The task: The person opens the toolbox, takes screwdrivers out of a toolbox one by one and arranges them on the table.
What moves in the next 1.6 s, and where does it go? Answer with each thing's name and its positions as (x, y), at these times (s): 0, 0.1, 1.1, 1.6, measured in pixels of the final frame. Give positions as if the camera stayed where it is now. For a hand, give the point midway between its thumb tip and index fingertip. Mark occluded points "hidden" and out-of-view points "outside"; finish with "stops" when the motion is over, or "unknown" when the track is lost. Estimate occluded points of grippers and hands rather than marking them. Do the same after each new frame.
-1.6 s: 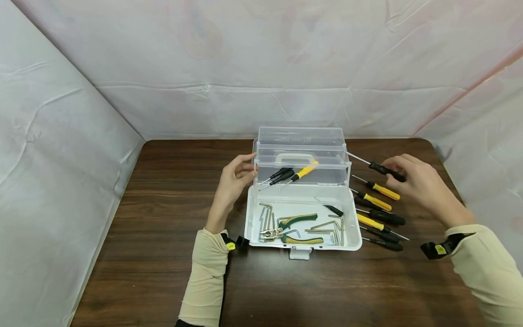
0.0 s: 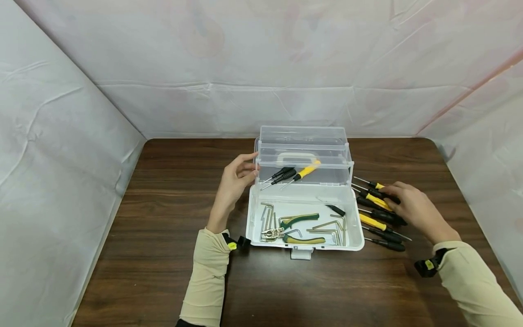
right hand: (384, 197) (384, 197) (376, 194) (365, 197)

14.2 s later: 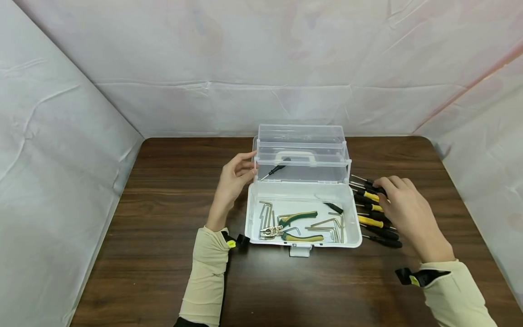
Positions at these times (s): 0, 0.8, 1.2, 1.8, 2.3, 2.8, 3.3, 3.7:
small black screwdriver: (378, 189) (378, 203) (378, 203) (378, 204) (377, 204) hidden hidden hidden
right hand: (380, 191) (380, 206) (380, 206) (380, 206) (380, 205) (373, 203) (362, 204) (355, 210)

